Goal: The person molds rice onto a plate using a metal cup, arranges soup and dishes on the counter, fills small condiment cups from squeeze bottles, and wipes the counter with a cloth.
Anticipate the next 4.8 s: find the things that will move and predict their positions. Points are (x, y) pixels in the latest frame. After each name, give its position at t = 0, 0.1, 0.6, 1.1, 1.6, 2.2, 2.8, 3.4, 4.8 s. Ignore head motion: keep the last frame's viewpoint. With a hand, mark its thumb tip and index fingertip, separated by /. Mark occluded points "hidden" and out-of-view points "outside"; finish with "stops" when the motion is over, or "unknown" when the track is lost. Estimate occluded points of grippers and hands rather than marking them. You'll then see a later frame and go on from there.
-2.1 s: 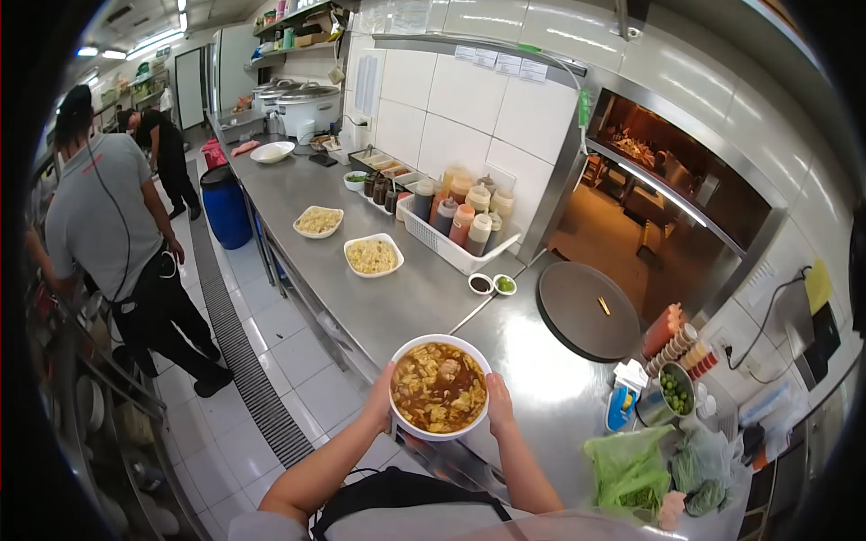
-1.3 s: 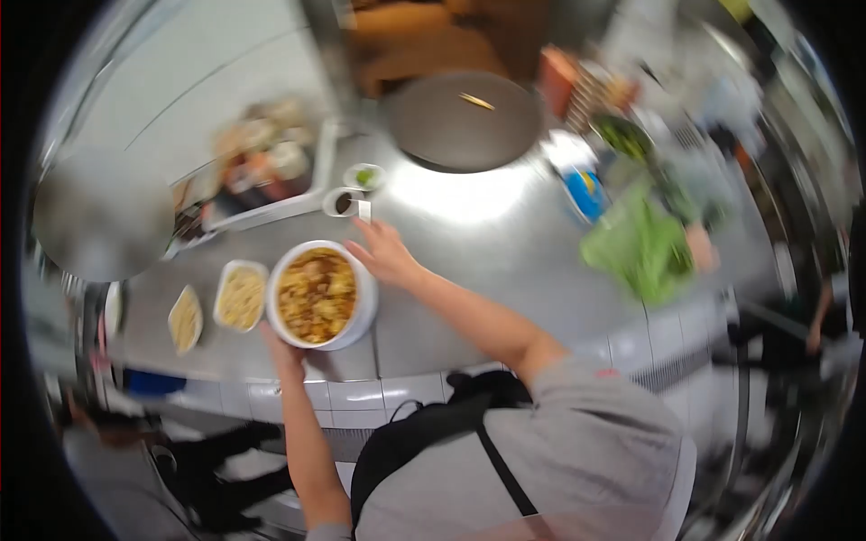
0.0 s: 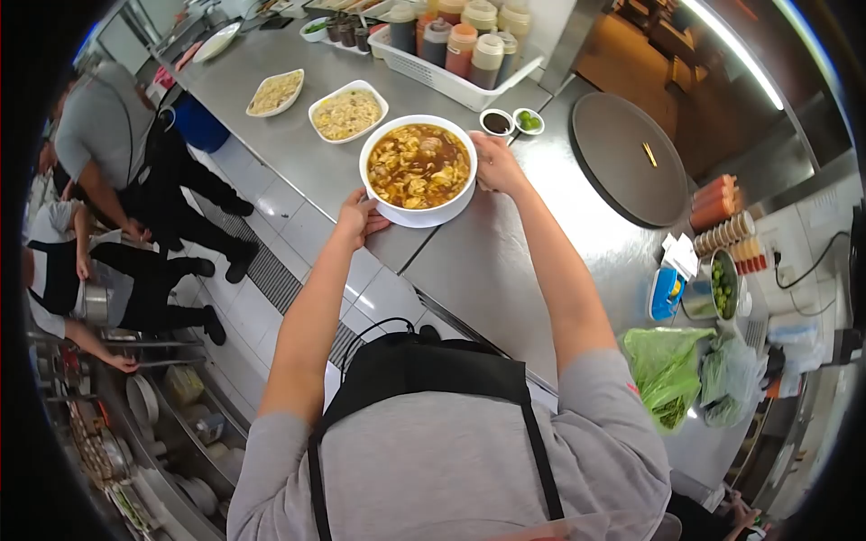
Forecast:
white bowl of soup: (419, 166) (419, 168) (424, 166) (422, 153) (420, 145) stops
white round underplate: (419, 181) (422, 181) (418, 179) (417, 168) (416, 160) stops
pink cloth: (635, 354) (608, 334) (449, 220) (467, 209) (453, 207) (436, 222) (449, 215) (433, 236) (433, 236)
wooden clothespin: (649, 154) (649, 154) (649, 154) (649, 154) (649, 154) (649, 154) (653, 158) (330, 239) hidden
left hand: (376, 198)/(374, 188) (374, 198)/(373, 188) (390, 207)/(388, 201) (396, 207)/(401, 210) (402, 189)/(403, 191) (444, 246)/(443, 222) (457, 238)/(446, 239) (321, 248)/(324, 234) (284, 181)/(287, 176)
right hand: (476, 155)/(477, 139) (465, 153)/(461, 139) (437, 229)/(441, 219) (465, 198)/(465, 187) (455, 190)/(458, 180) (577, 176)/(579, 169) (652, 161)/(658, 166) (358, 234)/(350, 228) (297, 213)/(296, 189)

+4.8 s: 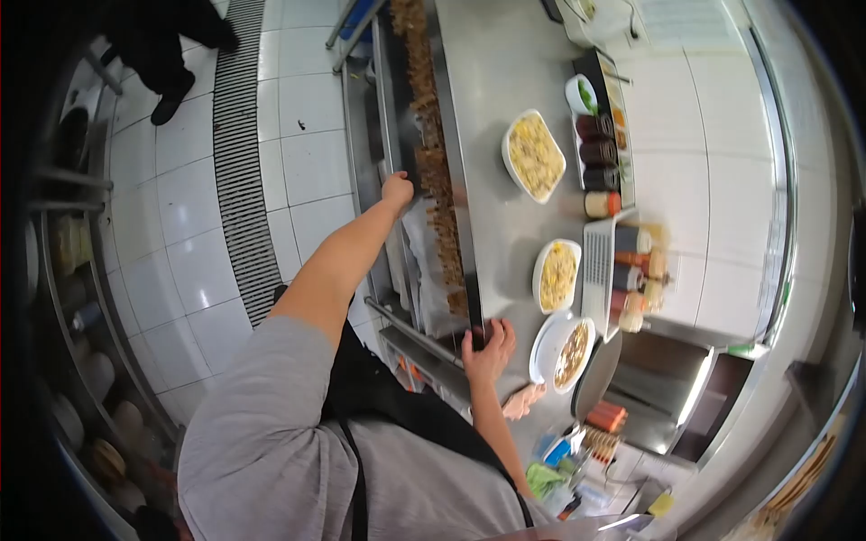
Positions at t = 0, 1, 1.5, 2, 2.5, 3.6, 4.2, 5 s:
wooden clothespin: hidden hidden (404, 63) (439, 202) (489, 417) (566, 396) (566, 396) hidden
left hand: (405, 182)/(406, 173) (395, 79)/(420, 80) (400, 61)/(414, 64) (362, 112)/(365, 118) (489, 406)/(494, 396) (543, 358)/(553, 341) (477, 330)/(470, 327) (312, 186)/(304, 176)
right hand: (470, 333)/(495, 321) (469, 330)/(492, 316) (468, 328)/(491, 315) (473, 328)/(500, 317) (480, 407)/(487, 402) (531, 413)/(533, 410) (522, 418)/(540, 417) (630, 179)/(631, 183)

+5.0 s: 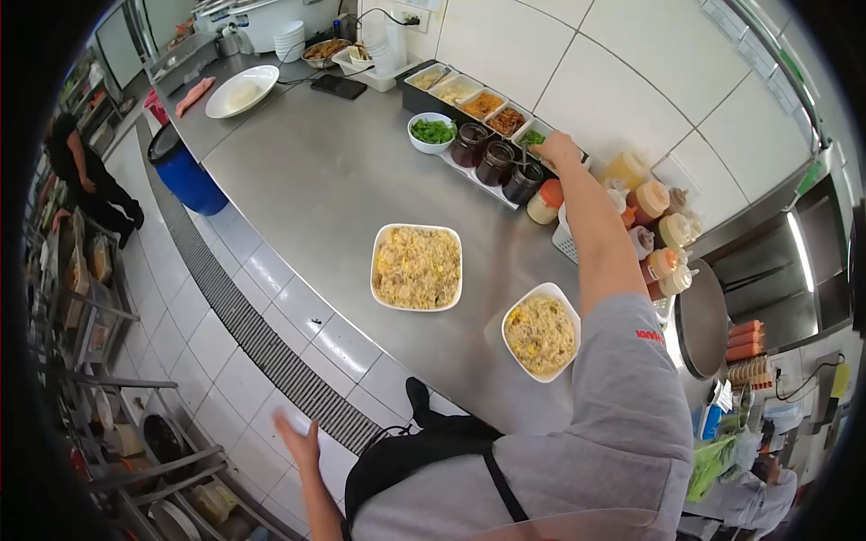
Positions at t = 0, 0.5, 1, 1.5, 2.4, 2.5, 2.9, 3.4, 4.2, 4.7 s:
small metal spoon: hidden hidden (552, 145) (571, 124) (654, 388) (650, 394) (658, 300) hidden hidden hidden
left hand: (302, 417)/(292, 415) (353, 252)/(353, 255) (348, 252)/(349, 261) (348, 254)/(348, 262) (361, 253)/(357, 256) (362, 254)/(357, 255) (364, 255)/(360, 259) (358, 252)/(356, 258) (552, 440)/(552, 425) (604, 369)/(593, 366)
right hand: (540, 151)/(548, 152) (555, 133)/(556, 133) (559, 148)/(557, 150) (590, 136)/(579, 129) (665, 412)/(662, 395) (656, 416)/(657, 398) (669, 331)/(663, 316) (555, 150)/(558, 148) (656, 411)/(647, 409) (651, 396)/(640, 395)

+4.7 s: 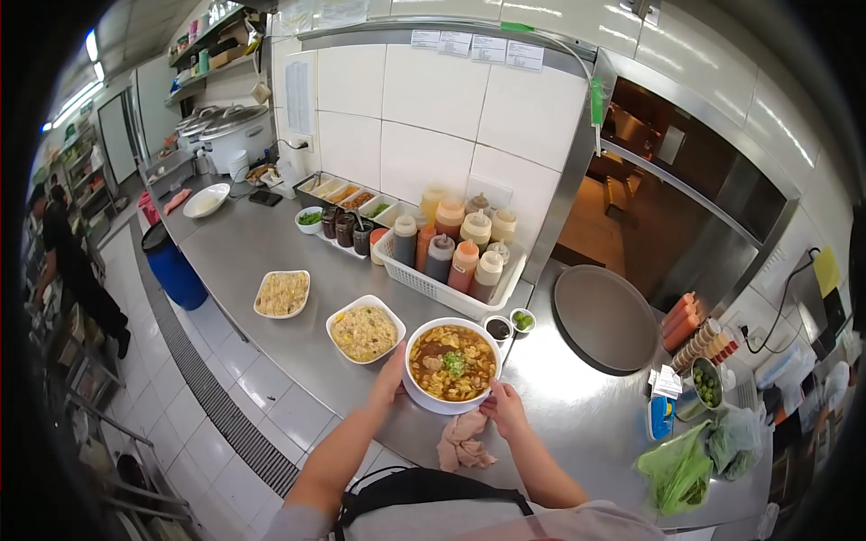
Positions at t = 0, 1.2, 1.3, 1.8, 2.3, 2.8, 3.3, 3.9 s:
white bowl of soup: (452, 364) (514, 384) (540, 377) (616, 325) stops
white round underplate: (444, 380) hidden hidden (608, 337) stops
pink cloth: (464, 441) (464, 441) (464, 441) (464, 441) (464, 441) (485, 449) (451, 398) (440, 366)
wooden clothespin: hidden (550, 370) (571, 362) (641, 321) stops
small cup of green limes: (522, 321) (522, 321) (522, 321) (522, 321) (522, 321) (522, 321) (521, 291) (523, 289)
left hand: (404, 344)/(415, 355) (471, 360)/(471, 373) (499, 353)/(499, 366) (594, 301)/(587, 321) (589, 304)/(586, 320) (497, 442)/(512, 424) (452, 377)/(455, 362) (451, 323)/(441, 306)
right hand: (493, 379)/(489, 386) (562, 375)/(548, 373) (588, 365)/(572, 368) (650, 320)/(639, 324) (663, 321)/(653, 325) (541, 346)/(545, 329) (514, 301)/(528, 278) (494, 329)/(508, 306)

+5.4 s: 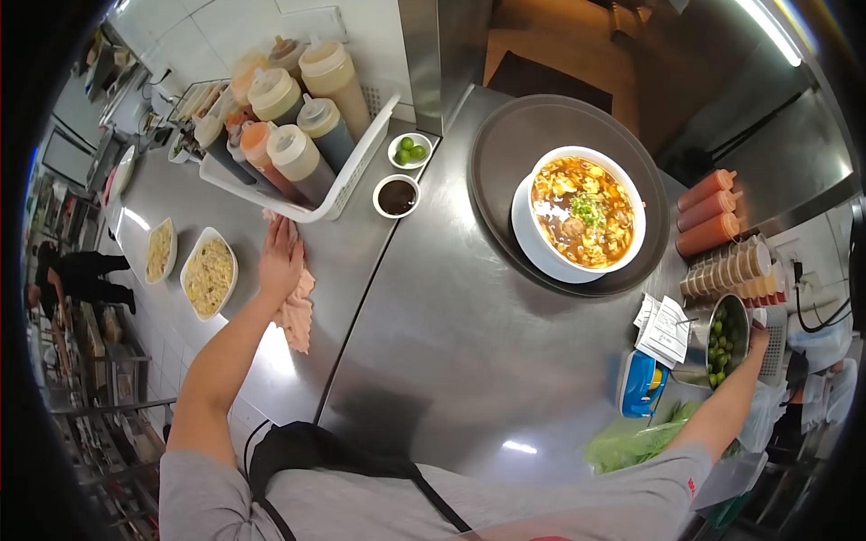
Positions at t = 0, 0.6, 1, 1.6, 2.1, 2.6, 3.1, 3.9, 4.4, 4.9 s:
pink cloth: (292, 291) (304, 313) (284, 326) (285, 327) stops
empty white condiment cup: (758, 318) (768, 148) hidden hidden (768, 352) hidden hidden hidden hidden hidden
empty white condiment cup: (758, 318) (770, 153) hidden hidden (768, 352) hidden hidden hidden hidden hidden
left hand: (298, 244)/(285, 219) (314, 285)/(313, 281) (312, 353)/(308, 332) (311, 351)/(308, 332) (322, 343)/(314, 346) stops
right hand: (751, 322)/(753, 313) (789, 334)/(792, 325) unknown

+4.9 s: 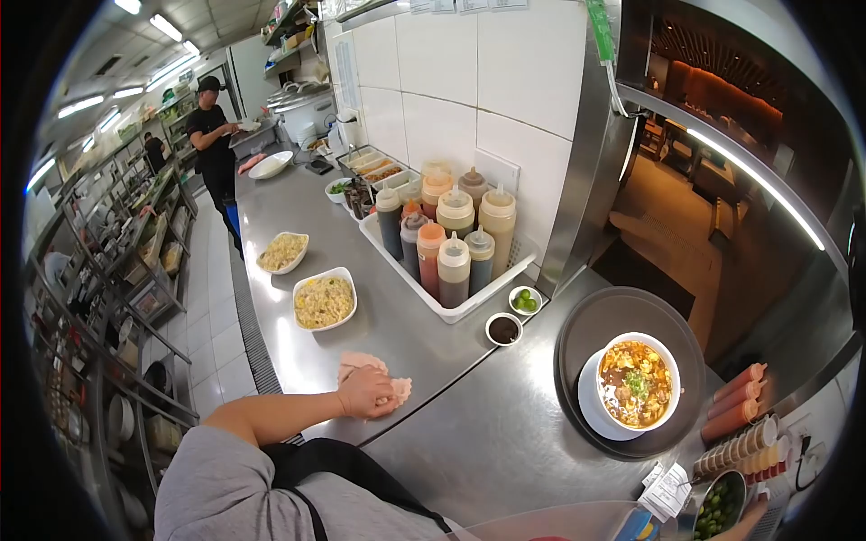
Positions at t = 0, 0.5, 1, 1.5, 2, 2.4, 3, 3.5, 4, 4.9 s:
pink cloth: (372, 380) (372, 380) (377, 382) (326, 364) (321, 360) (322, 361) (322, 362) (323, 360) (308, 362) (329, 385)
empty white condiment cup: hidden hidden hidden (390, 359) (369, 338) stops
empty white condiment cup: hidden hidden hidden (403, 361) (424, 349) (420, 359) stops
large squeeze bottle of tan sauce: (497, 220) (497, 220) (497, 220) (497, 220) (497, 220) (497, 220) (503, 184) (454, 350) (462, 371) (444, 420)
left hand: (396, 405)/(386, 401) (396, 403)/(387, 400) (395, 402)/(386, 397) (334, 379)/(327, 375) (324, 368)/(318, 361) (325, 367)/(320, 361) (324, 366)/(317, 360) (323, 368)/(316, 363) (324, 365)/(321, 359) (417, 345)/(418, 344)
right hand: (754, 499)/(754, 501) (758, 496)/(760, 498) (775, 499)/(775, 502) (375, 380)/(378, 374) (383, 363)/(398, 355) (476, 243)/(499, 231) (481, 185)/(505, 169) (430, 363)/(463, 311) (432, 377)/(481, 344) (410, 417)/(468, 405)

